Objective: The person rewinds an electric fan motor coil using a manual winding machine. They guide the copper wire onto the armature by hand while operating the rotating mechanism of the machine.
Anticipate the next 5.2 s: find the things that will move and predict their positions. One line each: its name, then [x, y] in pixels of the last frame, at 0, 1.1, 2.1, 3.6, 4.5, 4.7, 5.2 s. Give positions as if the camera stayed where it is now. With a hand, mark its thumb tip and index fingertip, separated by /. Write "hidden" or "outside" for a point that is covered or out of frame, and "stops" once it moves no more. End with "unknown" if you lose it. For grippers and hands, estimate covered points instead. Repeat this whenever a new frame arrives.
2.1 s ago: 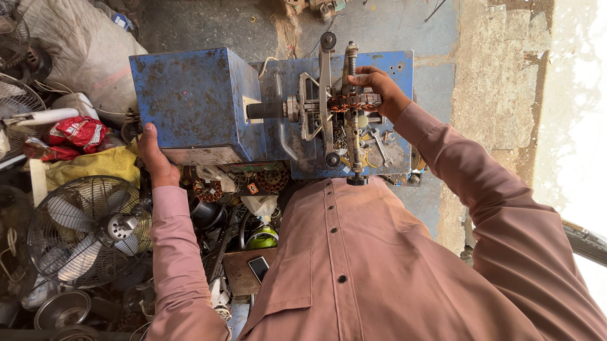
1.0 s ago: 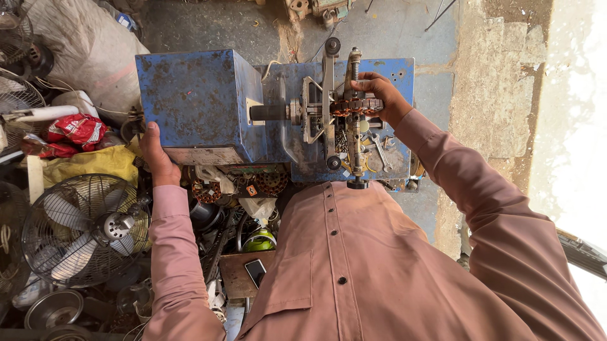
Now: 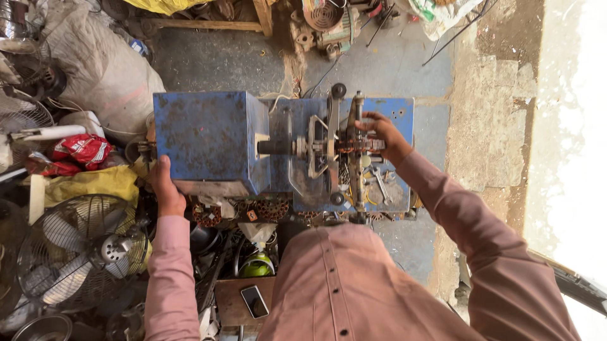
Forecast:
copper-wound fan motor stator: [359, 146] [364, 146] [361, 146] [365, 143] [361, 143] [365, 139] [372, 140]
metal wire guide bar with black knobs: [333, 144] [333, 144] [333, 144] [333, 144] [333, 144] [333, 144] [342, 136]
left hand: [163, 159]/[168, 149] [169, 159]/[175, 151] [165, 162]/[174, 156] [166, 157]/[169, 153] [166, 164]/[165, 159] [231, 159]/[223, 151] [393, 168]/[395, 149]
right hand: [357, 124]/[361, 115] [360, 124]/[364, 116] [358, 125]/[358, 119] [363, 121]/[362, 114] [384, 119]/[391, 115] [352, 152]/[382, 127] [370, 139]/[379, 129]

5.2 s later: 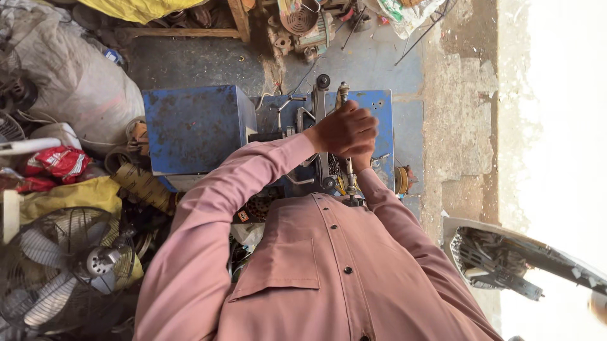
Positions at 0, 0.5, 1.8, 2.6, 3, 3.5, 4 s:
metal wire guide bar with black knobs: [321, 128] [313, 136] [309, 127] [317, 141] stops
left hand: [371, 152]/[372, 134] [339, 96]/[342, 94] [336, 167]/[338, 165] [346, 114]/[340, 110] [345, 101]/[337, 103] [340, 92]/[334, 99] [346, 97]/[337, 97]
right hand: [347, 132]/[354, 122] [371, 139]/[387, 118] [357, 120]/[364, 113] [393, 134]/[383, 129] [371, 133]/[370, 131] [361, 127]/[367, 116] [342, 138]/[338, 133]

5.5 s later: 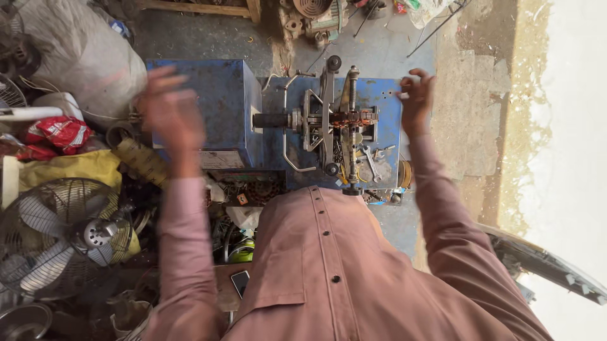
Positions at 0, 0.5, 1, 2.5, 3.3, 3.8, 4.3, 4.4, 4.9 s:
left hand: [197, 101]/[193, 97] [134, 141]/[134, 133] [215, 171]/[211, 170] [148, 121]/[152, 113] [152, 120]/[158, 114] [150, 120]/[153, 114] stops
right hand: [405, 77]/[387, 75] [371, 92]/[362, 97] [361, 94]/[359, 94] [344, 100]/[348, 83] stops

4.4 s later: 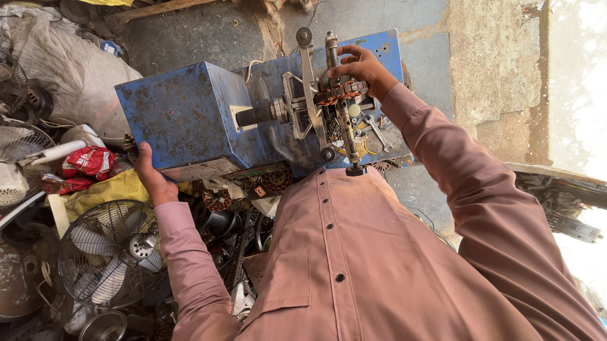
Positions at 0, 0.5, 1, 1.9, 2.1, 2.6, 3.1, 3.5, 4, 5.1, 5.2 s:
right hand: [331, 75]/[335, 53] [332, 76]/[335, 53] [333, 74]/[336, 53] [332, 74]/[341, 58] [331, 74]/[340, 61] [336, 74]/[342, 64] stops

